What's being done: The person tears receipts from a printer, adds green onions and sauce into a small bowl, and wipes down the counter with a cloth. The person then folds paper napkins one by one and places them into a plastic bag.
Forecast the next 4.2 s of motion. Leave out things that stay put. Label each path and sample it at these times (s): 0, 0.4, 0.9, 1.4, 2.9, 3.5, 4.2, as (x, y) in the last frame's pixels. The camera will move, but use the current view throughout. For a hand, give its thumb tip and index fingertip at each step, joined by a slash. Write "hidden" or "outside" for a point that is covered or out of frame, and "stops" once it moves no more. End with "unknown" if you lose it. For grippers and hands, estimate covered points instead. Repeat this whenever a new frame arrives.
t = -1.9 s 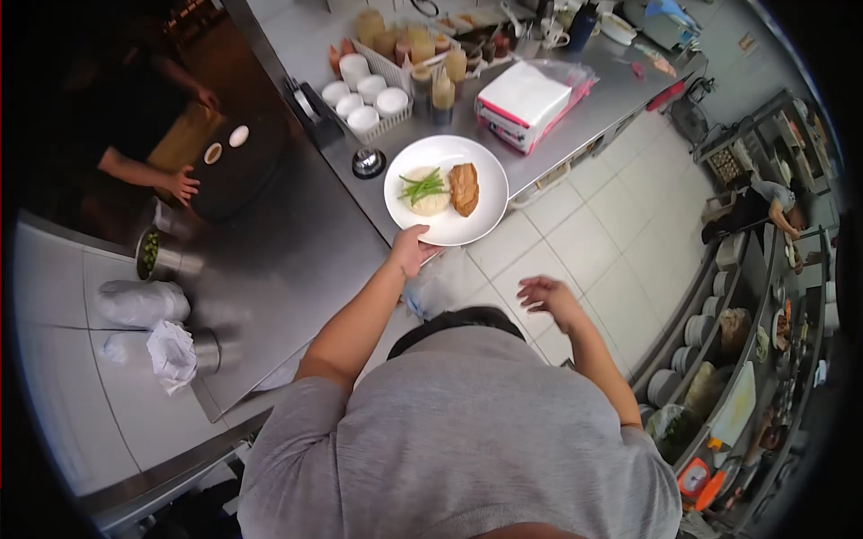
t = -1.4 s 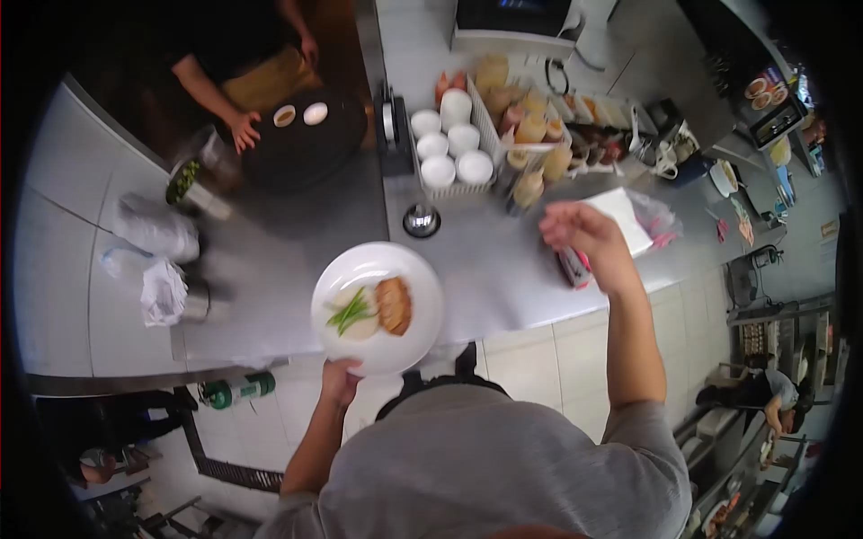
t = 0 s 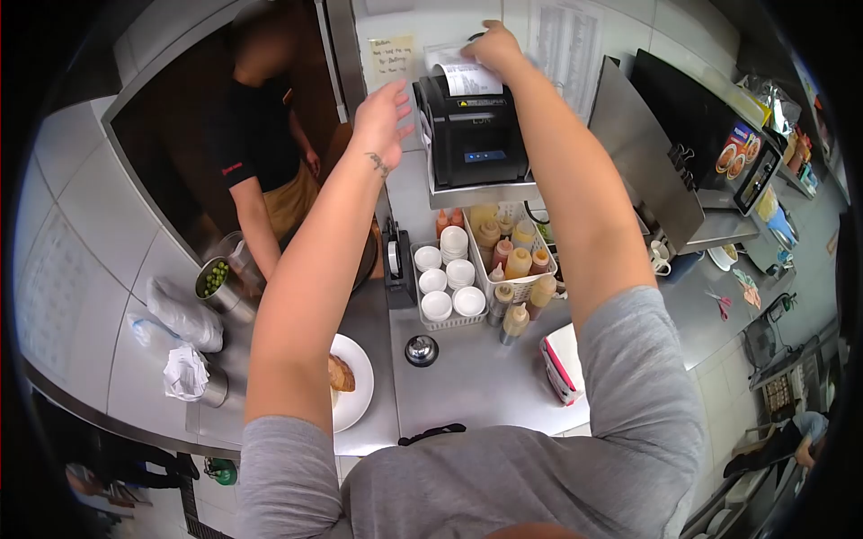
printed paper receipt: (468, 75) (467, 128) (483, 152) (475, 185) (413, 65) (307, 290) (282, 389)
printed paper receipt: hidden hidden hidden (490, 134) (483, 86) (403, 81) (286, 260)
printed paper receipt: hidden hidden hidden (467, 115) hidden hidden (253, 368)
left hand: (399, 79)/(397, 89) (425, 68)/(430, 66) (471, 191)/(441, 116) (451, 206)/(480, 165) (378, 51)/(351, 1) (336, 23)/outside (268, 392)/(253, 364)
right hand: (460, 46)/(478, 28) (510, 158)/(499, 135) (511, 156)/(525, 129) (491, 123)/(492, 94) (471, 90)/(474, 46) (402, 84)/(426, 37) (280, 243)/(286, 239)

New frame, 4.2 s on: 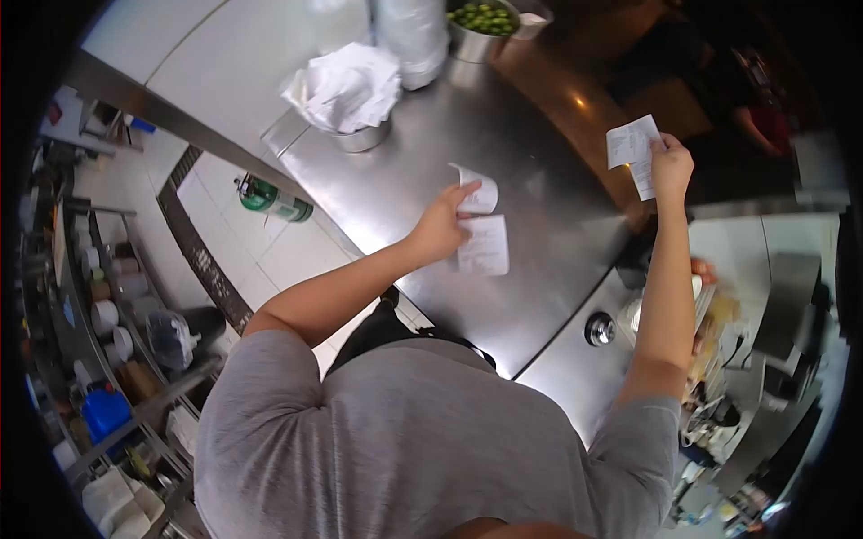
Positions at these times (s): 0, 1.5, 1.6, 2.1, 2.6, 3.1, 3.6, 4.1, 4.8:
printed paper receipt: (483, 245) (428, 226) (425, 227) (566, 320) (618, 475) hidden hidden hidden hidden
printed paper receipt: (634, 148) (553, 5) (567, 3) (701, 291) (711, 391) (697, 465) (541, 530) (194, 464) (76, 264)
printed paper receipt: (475, 189) (430, 173) (430, 172) (634, 179) (672, 399) (645, 488) (507, 526) (175, 451) (75, 304)
left hand: (466, 236)/(480, 186) (411, 215)/(430, 180) (411, 212)/(432, 175) (548, 261)/(627, 211) (626, 430)/(696, 406) (611, 493)/(669, 471) (488, 533)/(514, 519) (191, 463)/(150, 430) (87, 323)/(69, 305)
right hand: (655, 137)/(656, 136) outside outside (758, 279)/(770, 264) (663, 446)/(700, 426) unknown

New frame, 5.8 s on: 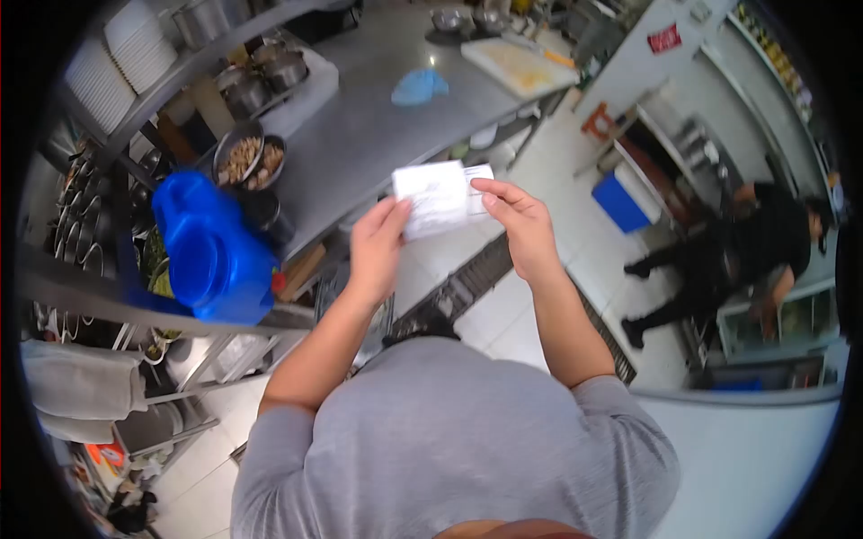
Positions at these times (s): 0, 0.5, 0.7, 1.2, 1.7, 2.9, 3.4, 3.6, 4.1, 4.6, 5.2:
printed paper receipt: (472, 191) hidden outside hidden hidden hidden hidden hidden hidden hidden hidden
printed paper receipt: (430, 198) (334, 171) (314, 227) (296, 269) outside hidden hidden hidden hidden hidden hidden
left hand: (406, 201)/(420, 197) (316, 187)/(325, 181) (302, 245)/(310, 240) (286, 290)/(293, 275) outside outside outside outside outside outside outside

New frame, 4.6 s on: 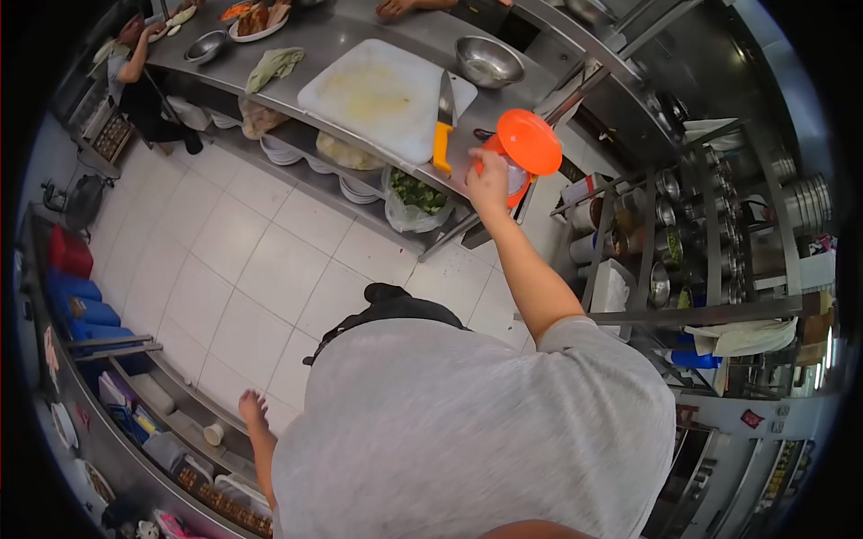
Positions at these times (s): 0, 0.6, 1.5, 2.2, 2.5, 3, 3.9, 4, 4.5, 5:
left hand: (251, 390)/(249, 388) (381, 532)/(373, 533) outside outside outside outside outside outside outside outside
right hand: (473, 168)/(472, 154) (310, 310)/(309, 308) outside outside outside outside unknown

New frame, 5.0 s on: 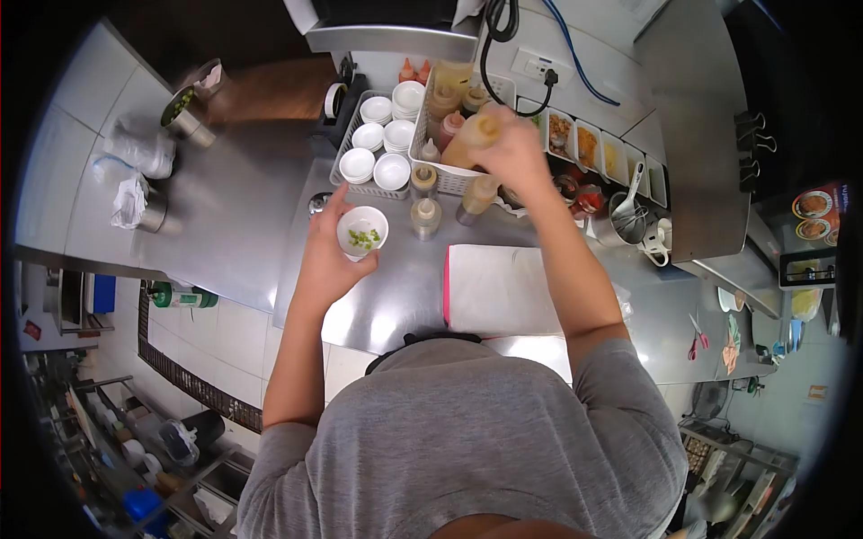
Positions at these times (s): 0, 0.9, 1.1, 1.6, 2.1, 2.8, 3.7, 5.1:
small white sauce bowl: (361, 230) (308, 245) (294, 249) (292, 249) (299, 237) (286, 215) (291, 216) (280, 215)
squeeze bottle of orange sauce: (471, 139) (324, 177) (311, 178) (309, 193) (348, 219) (442, 130) (460, 147) (460, 147)
pink-handled scissors: (697, 338) (697, 338) (697, 338) (697, 338) (697, 338) (697, 338) (697, 338) (586, 357)
left hand: (370, 254)/(345, 187) (319, 262)/(289, 183) (303, 269)/(270, 188) (292, 277)/(260, 195) (289, 272)/(256, 188) (272, 239)/(246, 184) (337, 223)/(306, 190) (590, 390)/(602, 351)
right hand: (470, 147)/(487, 122) (324, 213)/(284, 211) (315, 210)/(271, 211) (301, 225)/(273, 216) (353, 231)/(313, 199) (424, 140)/(454, 114) (629, 346)/(624, 351) (621, 375)/(620, 354)

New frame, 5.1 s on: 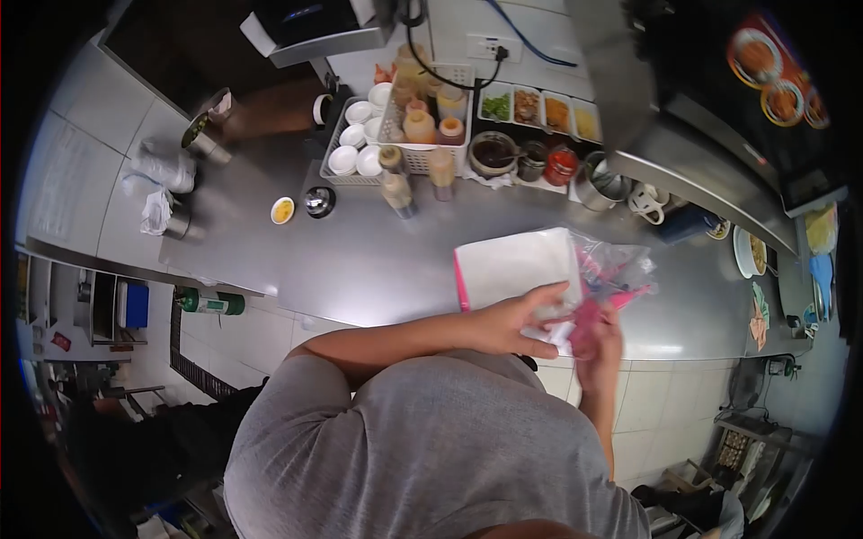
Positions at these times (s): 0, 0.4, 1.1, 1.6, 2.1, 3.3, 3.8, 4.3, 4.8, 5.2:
pink-handled scissors: (580, 323) (266, 111) hidden hidden hidden hidden hidden hidden hidden hidden
green and pink cloth: (759, 317) (759, 317) (759, 317) (759, 317) (759, 317) (761, 269) (774, 340) (710, 284) (666, 274) (633, 249)
dark blue water bottle: (688, 222) (688, 222) (688, 222) (688, 222) (688, 222) (688, 222) (688, 222) (696, 234) (667, 351) (652, 353)
left hand: (553, 334)/(565, 291) (265, 137)/(263, 135) (312, 68)/(306, 61) (426, 192)/(429, 180) (660, 428)/(668, 409) (754, 323)/(753, 315) (730, 245)/(719, 228) (724, 232)/(707, 218) (707, 348)/(695, 335) (695, 358)/(680, 341)
right hand: (597, 323)/(596, 300) (452, 254)/(452, 239) (517, 262)/(520, 252) (549, 348)/(544, 352) (650, 444)/(650, 441) (763, 263)/(766, 256) (777, 331)/(779, 335) (711, 289)/(716, 268) (667, 285)/(662, 272) (632, 257)/(627, 241)

